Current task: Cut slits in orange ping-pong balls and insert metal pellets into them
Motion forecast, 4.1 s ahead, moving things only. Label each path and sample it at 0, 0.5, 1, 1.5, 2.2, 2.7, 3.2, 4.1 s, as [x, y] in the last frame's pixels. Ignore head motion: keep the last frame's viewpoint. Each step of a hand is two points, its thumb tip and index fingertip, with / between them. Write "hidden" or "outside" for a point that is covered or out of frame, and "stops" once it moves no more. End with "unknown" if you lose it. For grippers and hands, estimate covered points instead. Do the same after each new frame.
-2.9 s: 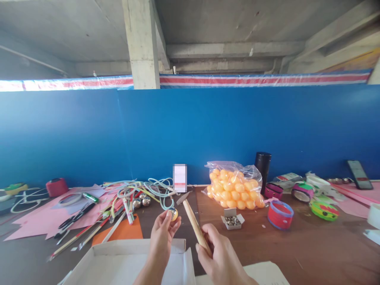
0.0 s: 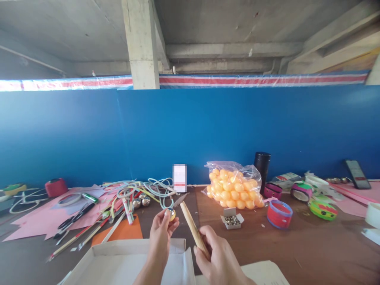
small hammer with wooden handle: [192, 226] [190, 229] [190, 229] [193, 226] [190, 230] [191, 227] [194, 232] [196, 233]
right hand: [201, 249]/[199, 243] [202, 251]/[200, 246] [203, 251]/[199, 244] [202, 249]/[200, 243] [201, 251]/[199, 246] [203, 249]/[200, 244] [207, 252]/[203, 247] [208, 253]/[204, 248]

